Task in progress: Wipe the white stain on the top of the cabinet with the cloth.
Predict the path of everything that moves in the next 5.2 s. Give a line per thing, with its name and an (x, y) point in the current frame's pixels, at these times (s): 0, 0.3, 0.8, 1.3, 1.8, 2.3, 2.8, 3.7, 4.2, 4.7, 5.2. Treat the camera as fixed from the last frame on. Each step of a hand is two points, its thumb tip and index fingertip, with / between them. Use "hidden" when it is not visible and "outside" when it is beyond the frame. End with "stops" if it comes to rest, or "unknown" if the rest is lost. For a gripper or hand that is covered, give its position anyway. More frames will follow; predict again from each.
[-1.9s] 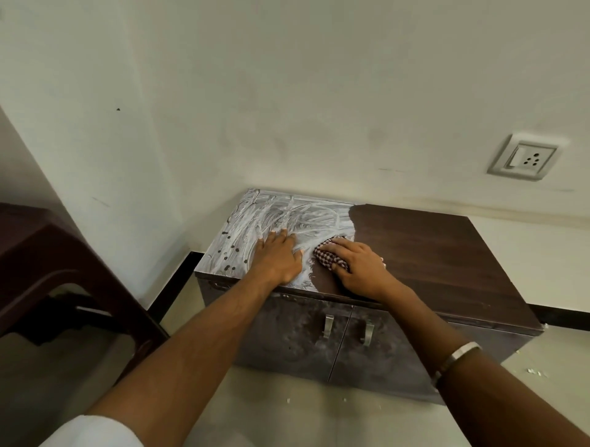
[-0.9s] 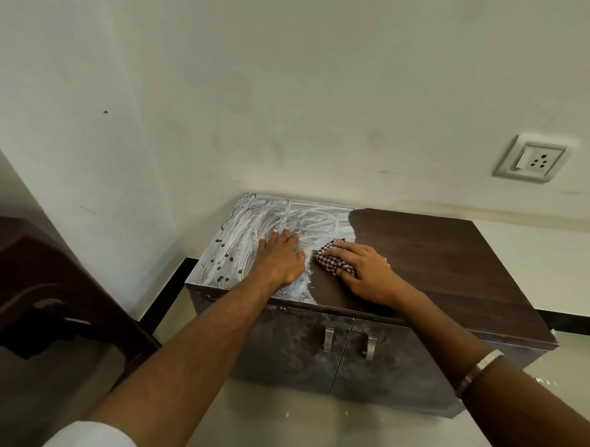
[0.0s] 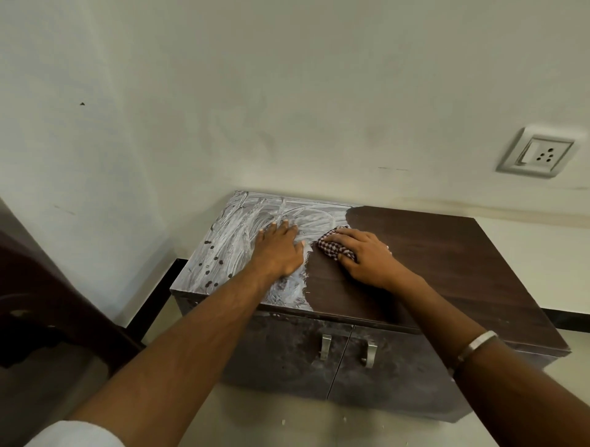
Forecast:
maroon and white checkered cloth: (336, 246) (331, 245) (339, 236) (332, 225) (326, 220) (328, 221) (333, 217) (335, 208) (339, 207) (315, 205) (297, 206)
left hand: (301, 240)/(295, 222) (300, 237)/(295, 219) (302, 231)/(297, 215) (303, 227)/(298, 212) (305, 223)/(299, 207) (306, 220)/(302, 205) (308, 218)/(303, 203) (306, 215)/(302, 201) (301, 215)/(296, 201) (288, 215)/(284, 201) (282, 218)/(277, 204)
right hand: (339, 254)/(327, 234) (335, 255)/(323, 234) (340, 246)/(330, 227) (334, 232)/(325, 215) (326, 228)/(318, 210) (330, 228)/(322, 210) (336, 224)/(327, 207) (336, 214)/(329, 197) (341, 212)/(337, 196) (317, 210)/(311, 194) (297, 212)/(291, 195)

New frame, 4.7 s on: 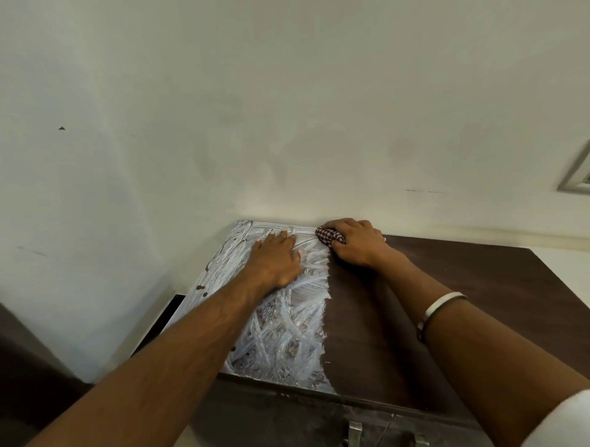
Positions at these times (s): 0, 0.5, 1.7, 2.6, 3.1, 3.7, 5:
maroon and white checkered cloth: (331, 236) (309, 238) (306, 255) (296, 287) (305, 304) (299, 315) (258, 374)
left hand: (299, 250)/(294, 232) (291, 254)/(286, 235) (277, 272)/(274, 250) (269, 289)/(266, 263) (268, 295)/(263, 269) (263, 308)/(258, 279) (221, 334)/(220, 299)
right hand: (334, 242)/(325, 223) (310, 245)/(302, 225) (307, 263)/(299, 239) (296, 300)/(282, 273) (307, 317)/(291, 287) (298, 334)/(283, 299) (262, 396)/(239, 353)

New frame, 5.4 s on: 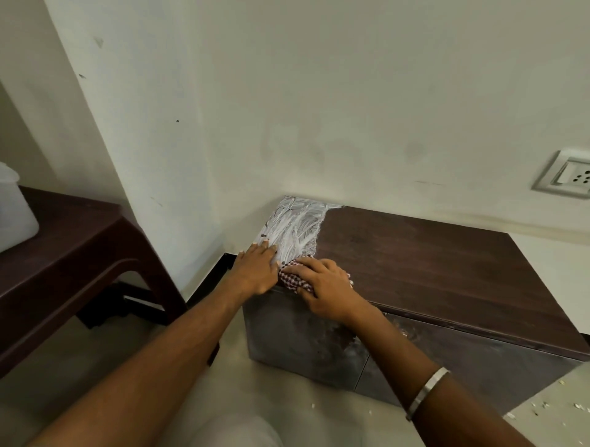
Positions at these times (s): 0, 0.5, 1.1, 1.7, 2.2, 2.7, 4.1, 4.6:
maroon and white checkered cloth: (296, 277) (297, 275) (297, 253) (302, 248) (304, 235) (305, 228) (313, 217) (314, 208)
left hand: (277, 259)/(275, 241) (274, 257)/(272, 240) (276, 247)/(274, 233) (278, 240)/(278, 225) (279, 236)/(282, 220) (283, 230)/(285, 215) (289, 218)/(293, 204) (292, 215)/(294, 202)
right hand: (297, 289)/(284, 265) (300, 281)/(288, 261) (298, 260)/(288, 241) (304, 252)/(293, 235) (305, 239)/(296, 223) (305, 234)/(297, 218) (315, 220)/(306, 206) (315, 212)/(308, 198)

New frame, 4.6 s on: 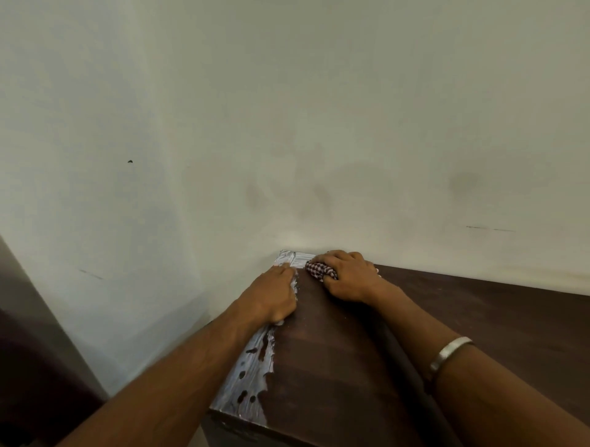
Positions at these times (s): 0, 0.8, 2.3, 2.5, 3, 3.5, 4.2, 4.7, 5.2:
maroon and white checkered cloth: (322, 270) (345, 268) (275, 268) (283, 265) (270, 276) (276, 260) (272, 300) (260, 309) (236, 341)
left hand: (290, 284)/(293, 261) (286, 283)/(290, 266) (250, 295)/(269, 294) (248, 298)/(266, 300) (246, 303)/(259, 304) (243, 307)/(260, 306) (232, 326)/(244, 326) (223, 341)/(244, 345) (221, 357)/(237, 363)
right hand: (323, 276)/(313, 255) (347, 275)/(338, 254) (278, 276)/(264, 256) (285, 274)/(273, 254) (271, 285)/(260, 262) (276, 268)/(268, 250) (274, 308)/(261, 284) (259, 318)/(246, 291) (239, 353)/(221, 320)

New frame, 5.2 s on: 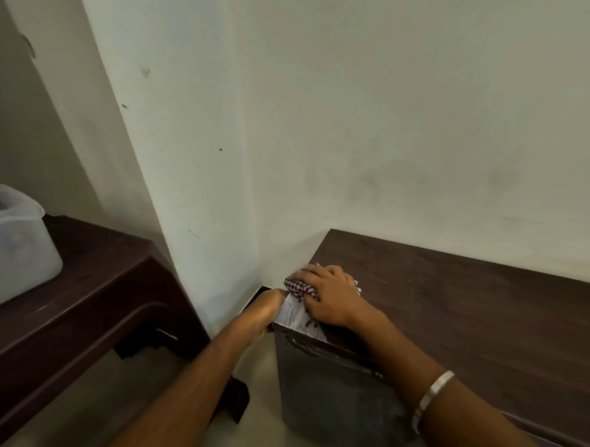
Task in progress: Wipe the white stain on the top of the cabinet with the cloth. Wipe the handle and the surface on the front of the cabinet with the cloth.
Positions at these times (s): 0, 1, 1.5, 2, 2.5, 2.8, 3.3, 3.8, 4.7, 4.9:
maroon and white checkered cloth: (301, 288) (298, 311) (292, 314) (326, 324) (454, 301) (522, 333) (566, 406) outside outside outside
left hand: (288, 299)/(300, 304) (276, 316)/(289, 318) (273, 324)/(288, 326) (268, 316)/(285, 316) (296, 289)/(290, 274) (331, 298)/(322, 276) (431, 385)/(447, 381) outside/(443, 436) (413, 432)/(440, 438) (411, 430)/(435, 431)
right hand: (304, 295)/(290, 272) (300, 319)/(285, 294) (291, 322)/(277, 296) (328, 335)/(312, 306) (454, 309)/(445, 285) (519, 342)/(509, 312) (567, 420)/(553, 379) outside outside/(440, 429) outside/(443, 427)

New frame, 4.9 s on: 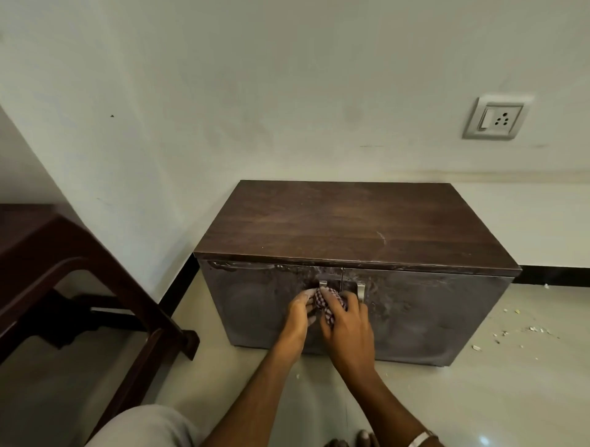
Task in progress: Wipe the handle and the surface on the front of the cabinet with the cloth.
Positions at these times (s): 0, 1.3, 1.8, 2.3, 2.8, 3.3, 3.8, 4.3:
maroon and white checkered cloth: (329, 303) (328, 318) (326, 315) (327, 315) (318, 312) (317, 321) stops
left hand: (307, 296)/(323, 293) (306, 297)/(320, 295) (306, 298)/(322, 298) (322, 295)/(324, 295) (315, 287)/(310, 286) (317, 293)/(316, 290) (315, 306)/(314, 298) (314, 306)/(313, 300)
right hand: (320, 315)/(325, 287) (323, 321)/(331, 305) (323, 314)/(330, 305) (331, 305)/(339, 290) (333, 293)/(333, 289) (330, 298)/(332, 289) (328, 306)/(329, 300) (326, 306)/(327, 305)

